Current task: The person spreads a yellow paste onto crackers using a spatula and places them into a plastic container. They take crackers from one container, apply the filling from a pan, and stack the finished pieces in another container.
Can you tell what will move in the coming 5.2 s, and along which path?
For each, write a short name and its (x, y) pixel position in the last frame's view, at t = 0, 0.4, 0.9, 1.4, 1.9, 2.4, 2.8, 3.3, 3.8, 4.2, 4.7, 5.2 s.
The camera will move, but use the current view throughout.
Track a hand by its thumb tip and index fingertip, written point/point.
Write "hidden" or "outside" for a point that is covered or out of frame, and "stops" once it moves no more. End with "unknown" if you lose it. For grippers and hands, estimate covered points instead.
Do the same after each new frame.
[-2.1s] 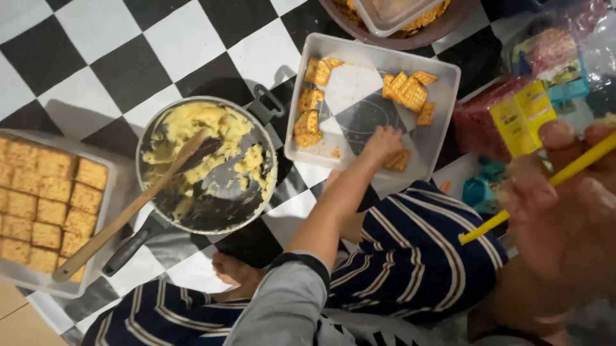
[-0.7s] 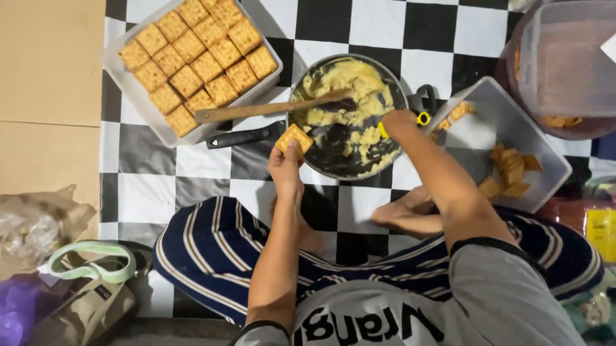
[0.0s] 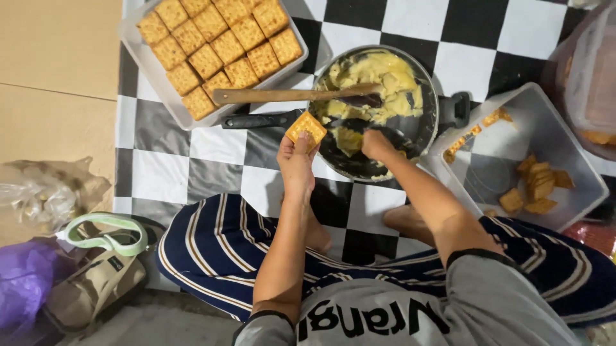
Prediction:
yellow spatula: (354, 141) (359, 128) (386, 141) (406, 165) (395, 158) (400, 156) (416, 153) (378, 159) (364, 147) (373, 164) stops
square cracker: (306, 132) (292, 125) (356, 122) (362, 130) (357, 130) (350, 129) (351, 123) (349, 118) (337, 115) (356, 124) (364, 126) (373, 133)
left hand: (302, 132)/(300, 126) (294, 133)/(287, 121) (363, 138)/(363, 118) (367, 143)/(372, 116) (364, 146)/(363, 108) (358, 143)/(356, 103) (353, 144)/(352, 103) (337, 122)/(343, 101) (309, 128)/(327, 105) (320, 138)/(341, 127) (339, 141)/(358, 113) (353, 131)/(359, 128)
right hand: (364, 148)/(366, 148) (359, 126)/(362, 129) (390, 146)/(393, 141) (414, 157)/(411, 153) (408, 151)/(404, 146) (391, 154)/(395, 141) (414, 157)/(414, 139) (378, 163)/(380, 148) (362, 158)/(361, 151) (488, 155)/(487, 155) (505, 186)/(502, 187) (466, 112)/(472, 102)

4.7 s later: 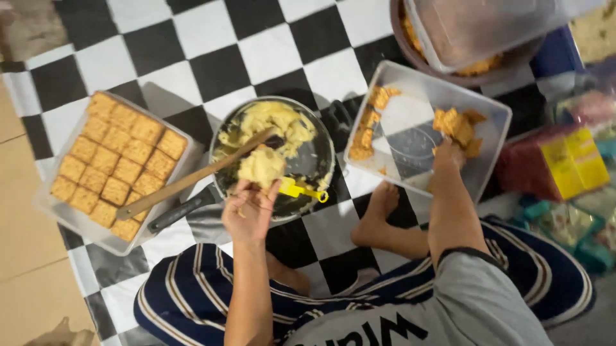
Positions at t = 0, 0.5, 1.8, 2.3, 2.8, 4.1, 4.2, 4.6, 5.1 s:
yellow spatula: (298, 190) (298, 190) (298, 190) (298, 190) (298, 190) (298, 190) (298, 190) (290, 185) (283, 158)
square cracker: (260, 174) (259, 181) (258, 189) (259, 198) (258, 203) (251, 198) (239, 197) (233, 192) (238, 189)
square cracker: hidden (330, 105) (288, 186) (266, 199) (264, 211) (256, 203) (244, 199) (238, 195) (240, 193)
left hand: (244, 199)/(249, 167) (241, 189)/(245, 183) (256, 198)/(255, 174) (275, 211)/(256, 186) (270, 230)/(250, 200) (260, 208)/(249, 191) (246, 199)/(238, 191) (244, 195)/(234, 191) (246, 192)/(214, 178)
right hand: (446, 141)/(447, 142) (339, 116)/(340, 105) (301, 184)/(298, 167) (282, 203)/(286, 187) (276, 228)/(278, 191) (274, 203)/(269, 181) (279, 168)/(279, 156) (297, 181)/(302, 181) (296, 168)/(296, 166)

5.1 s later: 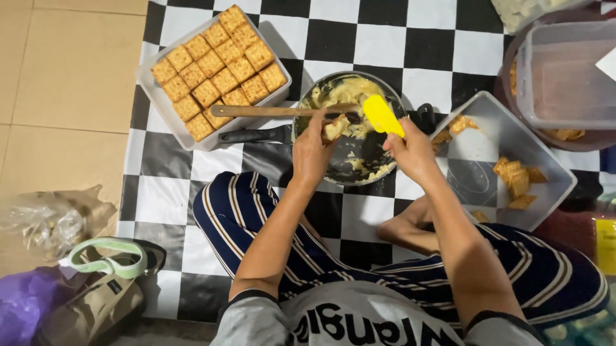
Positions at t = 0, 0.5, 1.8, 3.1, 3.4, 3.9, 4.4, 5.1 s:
yellow spatula: (385, 119) (370, 139) (387, 132) (377, 136) (374, 139) (394, 139) (402, 158) (369, 140)
square cracker: (333, 129) (338, 139) (344, 137) (341, 141) (339, 142) (334, 132) (338, 132) (337, 144)
square cracker: (333, 133) (339, 143) (348, 141) (344, 145) (341, 146) (335, 136) (339, 137) (339, 148)
left hand: (335, 136)/(321, 109) (350, 144)/(344, 128) (352, 147)/(344, 136) (350, 150)/(344, 136) (349, 150)/(344, 136) (345, 135)/(336, 129) (349, 137)/(341, 135) (347, 149)/(344, 140)
right hand: (391, 133)/(387, 133) (368, 146)/(386, 149) (386, 138)/(399, 142) (370, 144)/(385, 150) (371, 147)/(385, 152) (395, 141)/(395, 154) (402, 160)/(410, 169) (368, 145)/(382, 146)

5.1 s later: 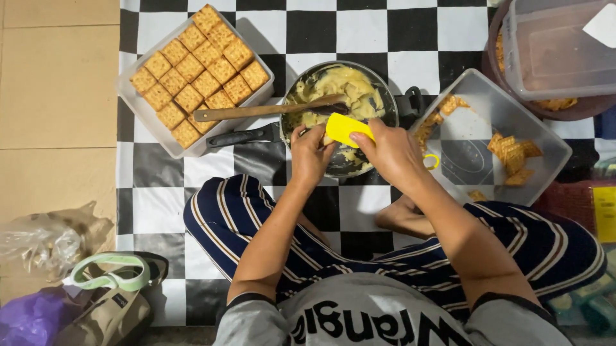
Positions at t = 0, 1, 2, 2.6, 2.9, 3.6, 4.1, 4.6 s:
yellow spatula: (352, 132) (412, 149) (371, 124) (394, 126) (352, 130) (398, 144) (349, 123) (372, 124)
square cracker: (325, 137) (324, 132) (333, 133) (327, 129) (323, 137) (314, 123) (319, 128) (329, 125)
square cracker: (327, 141) (327, 137) (336, 137) (330, 134) (325, 141) (310, 127) (322, 132) (332, 130)
left hand: (335, 141)/(331, 132) (342, 142)/(324, 126) (341, 140)/(331, 126) (335, 137)/(323, 126) (336, 139)/(329, 128) (326, 129)/(307, 117) (337, 131)/(328, 121) (340, 133)/(330, 121)
right hand: (354, 136)/(370, 135) (417, 147)/(425, 154) (371, 131)/(385, 137) (396, 131)/(409, 138) (354, 131)/(370, 137) (405, 145)/(414, 152) (351, 128)/(367, 134) (373, 130)/(386, 135)

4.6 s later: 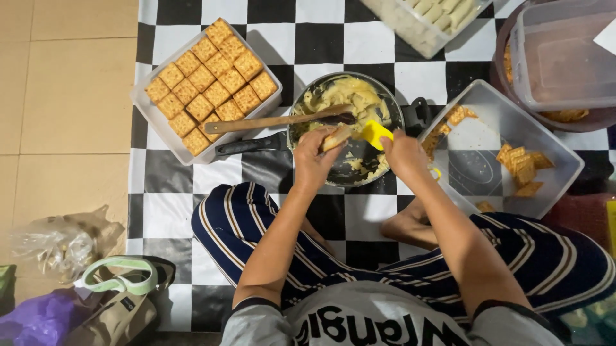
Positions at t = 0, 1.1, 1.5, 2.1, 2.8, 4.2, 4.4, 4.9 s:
yellow spatula: (378, 135) (354, 140) (380, 144) (376, 129) (376, 138) (365, 131) (385, 142) (378, 123)
square cracker: (335, 136) (327, 143) (332, 136) (325, 137) (333, 135) (333, 138) (328, 129) (321, 133)
square cracker: (338, 141) (329, 147) (335, 141) (328, 142) (336, 139) (335, 141) (330, 137) (323, 140)
left hand: (346, 144)/(336, 132) (337, 143)/(331, 138) (341, 141)/(329, 133) (334, 144)/(324, 130) (344, 142)/(332, 129) (335, 145)/(330, 134) (335, 143)/(320, 127) (332, 143)/(315, 129)
right hand: (379, 141)/(392, 146) (354, 146)/(372, 148) (382, 147)/(393, 152) (375, 135)/(394, 139) (377, 143)/(391, 147) (362, 139)/(379, 143) (389, 145)/(398, 151) (382, 126)/(385, 142)

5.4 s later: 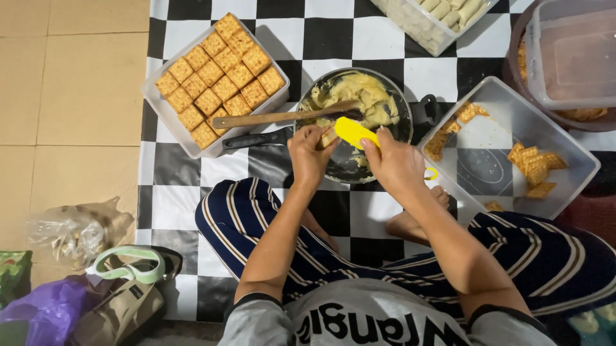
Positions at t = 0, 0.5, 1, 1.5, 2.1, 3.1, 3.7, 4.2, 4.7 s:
yellow spatula: (359, 135) (353, 139) (398, 147) (425, 163) (371, 134) (373, 116) (380, 126) (457, 110) (587, 118)
square cracker: (327, 136) (327, 141) (326, 130) (335, 138) (339, 138) (333, 133) (351, 139) hidden hidden
square cracker: (330, 140) (329, 145) (328, 135) (340, 141) (341, 142) (334, 140) (352, 142) (249, 76) (274, 84)
left hand: (338, 142)/(328, 130) (336, 145)/(329, 134) (336, 140)/(320, 128) (347, 146)/(334, 134) (346, 144)/(339, 129) (341, 139)/(329, 126) (348, 138)/(346, 139) (243, 70)/(236, 87) (273, 80)/(265, 84)
right hand: (364, 142)/(379, 143) (357, 148)/(373, 142) (404, 151)/(408, 160) (430, 161)/(443, 169) (371, 143)/(386, 147) (372, 127)/(380, 142) (359, 140)/(373, 139) (442, 133)/(444, 135) (578, 117)/(569, 111)

